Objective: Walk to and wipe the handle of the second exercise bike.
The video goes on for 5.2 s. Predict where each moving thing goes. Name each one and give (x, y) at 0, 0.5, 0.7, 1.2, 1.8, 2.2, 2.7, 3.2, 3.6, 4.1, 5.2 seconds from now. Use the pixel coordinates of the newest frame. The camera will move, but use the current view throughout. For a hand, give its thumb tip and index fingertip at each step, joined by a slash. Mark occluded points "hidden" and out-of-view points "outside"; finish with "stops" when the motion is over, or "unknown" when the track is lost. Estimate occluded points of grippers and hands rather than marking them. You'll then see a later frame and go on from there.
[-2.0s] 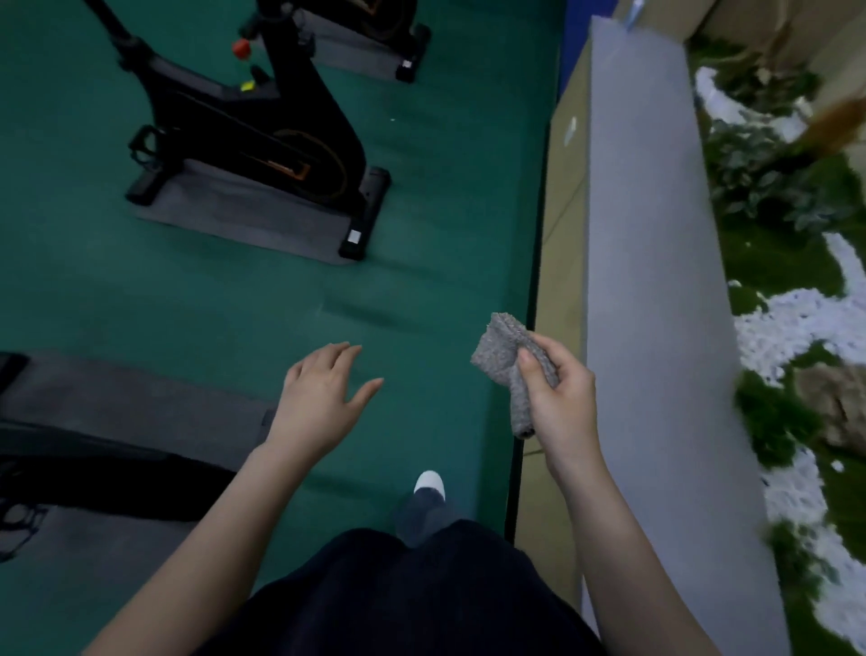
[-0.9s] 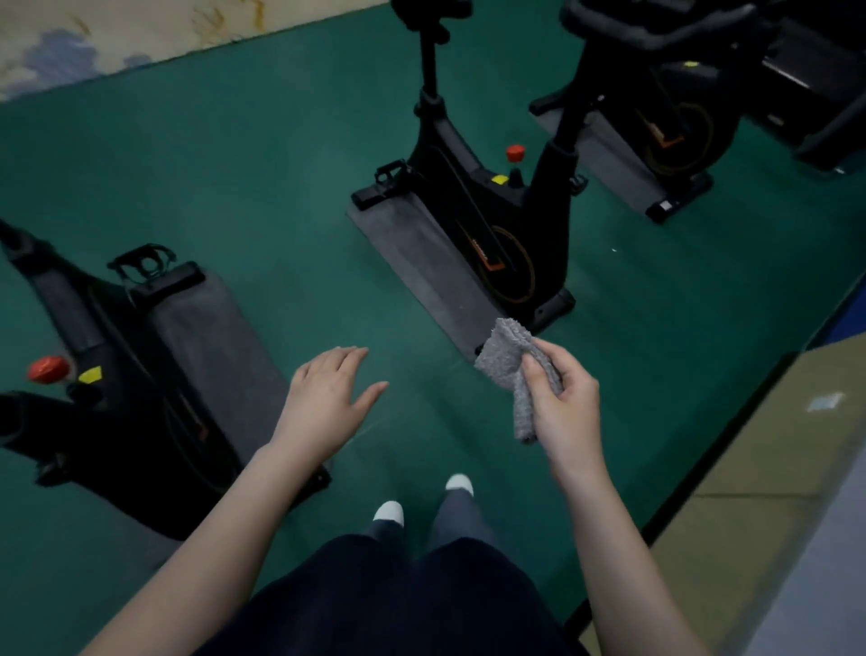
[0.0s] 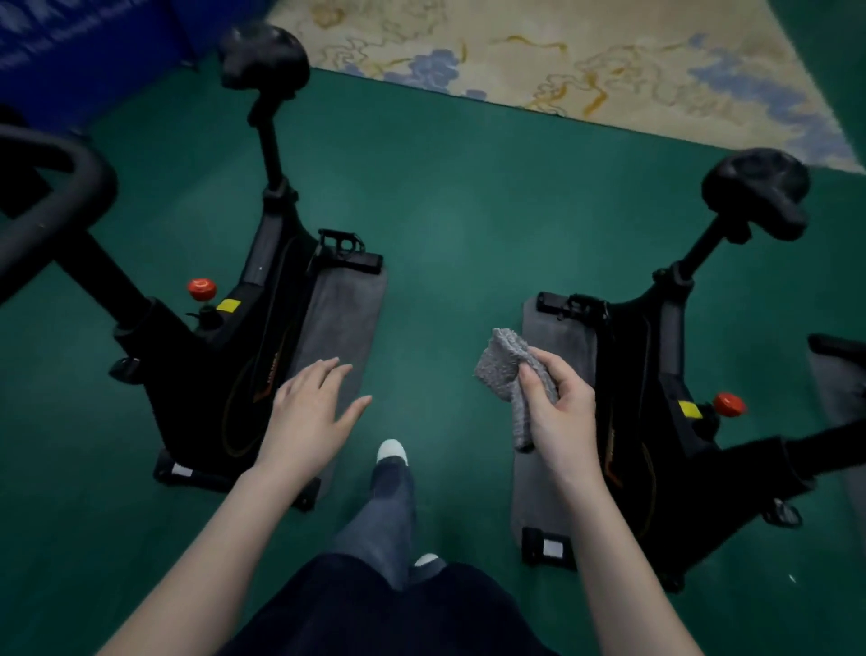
gray cleaning cloth: (513, 376) (434, 219) (396, 185) (333, 108) (228, 98) (83, 39) outside outside outside outside outside
left hand: (364, 395)/(345, 361) (340, 269)/(319, 248) (313, 252)/(289, 237) (287, 204)/(251, 205) (238, 237)/(195, 258) (161, 286)/(117, 324) outside outside outside outside outside
right hand: (522, 368)/(515, 351) (440, 212)/(431, 197) (401, 177)/(390, 165) (333, 100)/(319, 92) (225, 94)/(210, 81) (81, 33)/(58, 13) outside outside outside outside outside

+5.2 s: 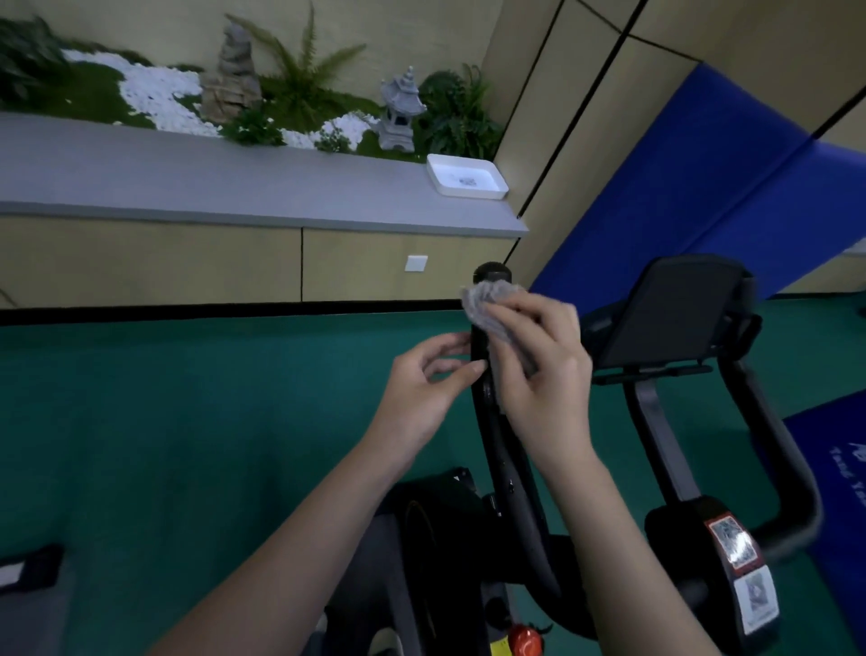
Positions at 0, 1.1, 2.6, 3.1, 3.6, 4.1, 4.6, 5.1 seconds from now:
gray cleaning cloth: (494, 314) (465, 343) (477, 249) (504, 296) (498, 343) (517, 381) (526, 389) (504, 407)
left hand: (482, 364)/(478, 334) (495, 383)/(484, 370) (492, 391)/(482, 382) (492, 390)/(481, 383) (486, 396)/(483, 388) (451, 338)/(460, 327) (472, 320)/(476, 296) (487, 318)/(479, 299)
right hand: (501, 330)/(492, 306) (458, 343)/(456, 349) (490, 231)/(457, 239) (525, 276)/(507, 280) (514, 312)/(490, 314) (521, 367)/(528, 350) (522, 381)/(524, 362) (495, 424)/(491, 405)

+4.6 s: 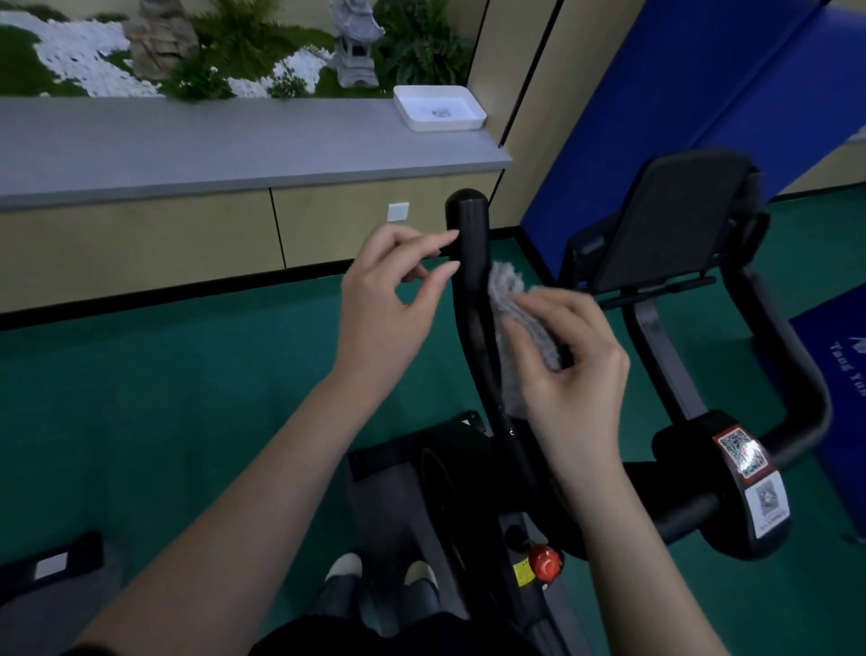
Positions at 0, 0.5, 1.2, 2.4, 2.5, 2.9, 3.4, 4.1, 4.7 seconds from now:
gray cleaning cloth: (514, 327) (492, 349) (508, 342) (489, 379) (486, 360) (544, 360) (521, 380) (526, 404) (509, 397)
left hand: (448, 259)/(449, 231) (464, 254)/(452, 234) (511, 259)/(491, 263) (511, 260)/(484, 265) (510, 261)/(484, 264) (508, 256)/(484, 264) (515, 297)/(508, 294) (510, 290)/(484, 305) (508, 294)/(480, 306)
right hand: (509, 319)/(509, 298) (485, 368)/(479, 349) (503, 309)/(485, 295) (485, 376)/(469, 368) (485, 361)/(468, 352) (545, 343)/(525, 336) (509, 334)/(482, 346) (523, 387)/(516, 364) (499, 414)/(484, 405)

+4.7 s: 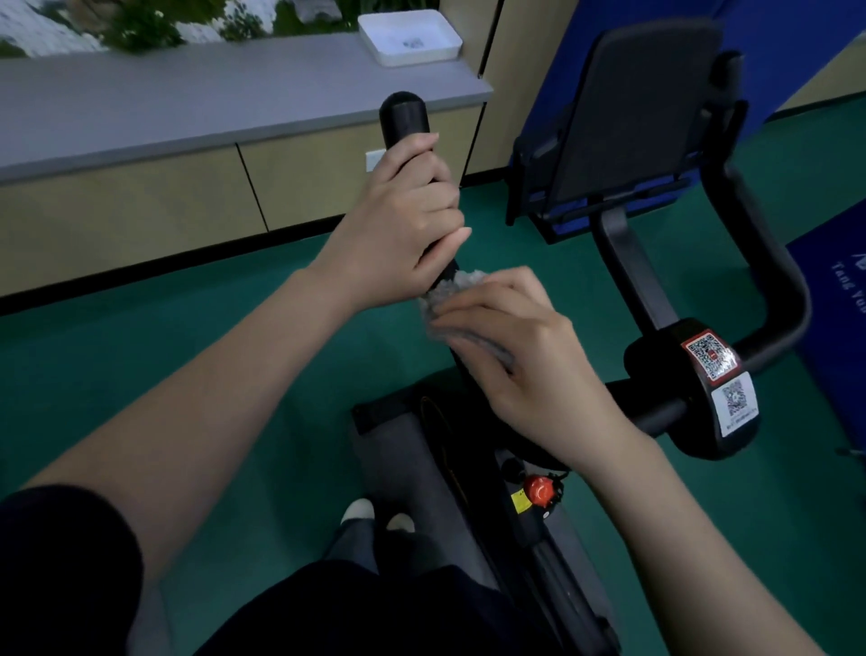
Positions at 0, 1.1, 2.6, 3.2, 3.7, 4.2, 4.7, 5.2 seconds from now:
gray cleaning cloth: (463, 314) (499, 324) (546, 440) (525, 388) (532, 407) (425, 474) (431, 398) (457, 437)
left hand: (460, 209)/(436, 228) (458, 207)/(439, 227) (485, 272)/(456, 292) (485, 274)/(459, 292) (484, 271)/(458, 293) (485, 270)/(459, 292) (485, 270)/(460, 289) (493, 285)/(479, 293)
right hand: (453, 332)/(439, 325) (479, 290)/(460, 306) (528, 447)/(543, 434) (530, 378)/(519, 382) (540, 375)/(530, 387) (455, 475)/(443, 456) (438, 385)/(458, 362) (465, 428)/(499, 394)

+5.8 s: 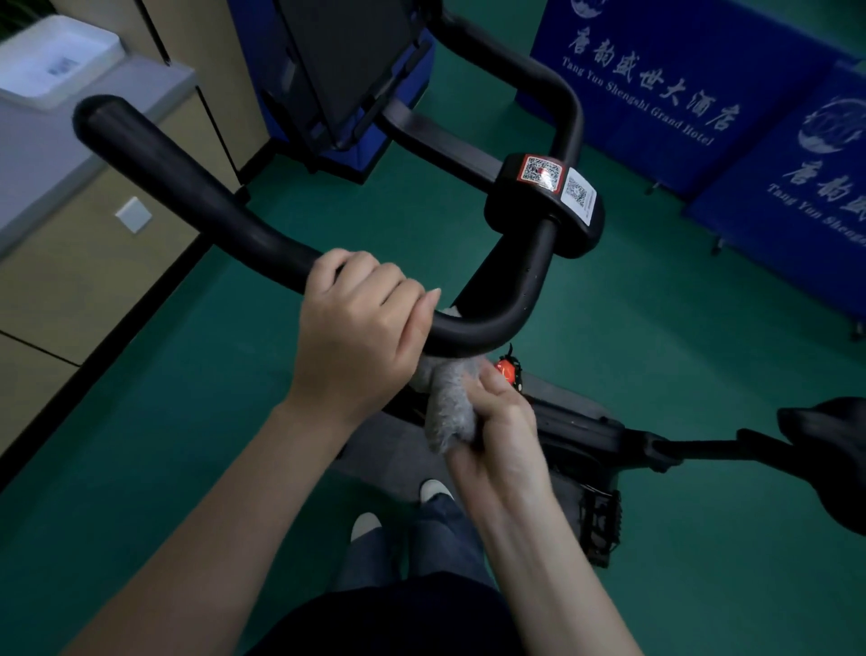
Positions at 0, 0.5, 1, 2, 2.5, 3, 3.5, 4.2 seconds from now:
gray cleaning cloth: (449, 392) (533, 330) (542, 280) (502, 263) (508, 281) (510, 242) (557, 291) (512, 344)
left hand: (421, 273)/(402, 300) (416, 274)/(399, 305) (413, 270)/(401, 303) (407, 265)/(398, 303) stops
right hand: (447, 376)/(443, 335) (525, 355)/(544, 314) (551, 295)/(550, 258) (512, 247)/(489, 262) (490, 271)/(487, 296) (515, 244)/(494, 236) (572, 288)/(572, 269) (519, 312)/(497, 297)

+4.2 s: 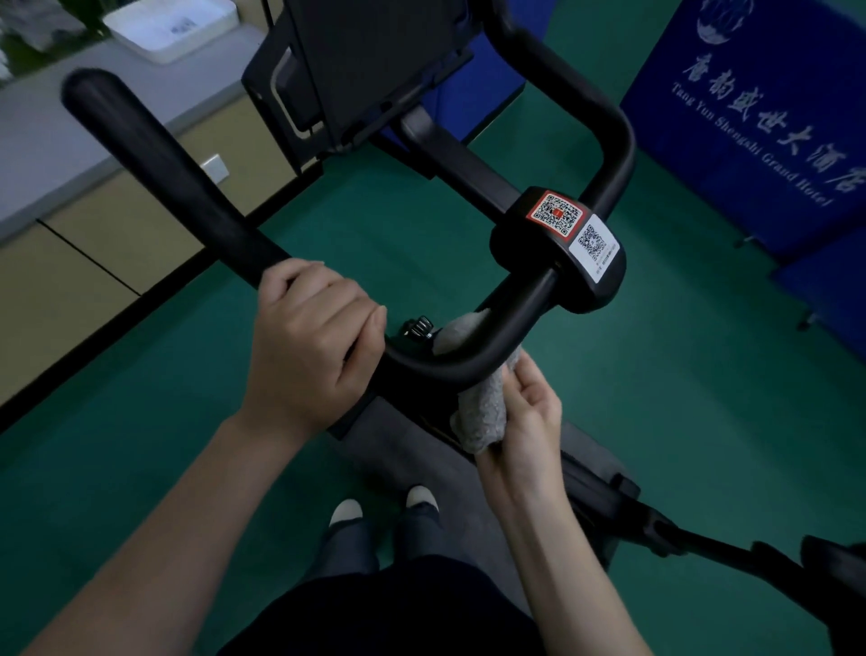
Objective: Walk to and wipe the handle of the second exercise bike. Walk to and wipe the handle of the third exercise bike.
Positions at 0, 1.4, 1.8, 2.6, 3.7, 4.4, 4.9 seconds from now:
gray cleaning cloth: (478, 391) (326, 471) (211, 640) outside hidden hidden hidden
left hand: (366, 288)/(359, 322) (194, 546)/(150, 518) outside outside unknown
right hand: (491, 360)/(478, 336) (328, 452)/(296, 456) (205, 619)/(168, 624) outside unknown

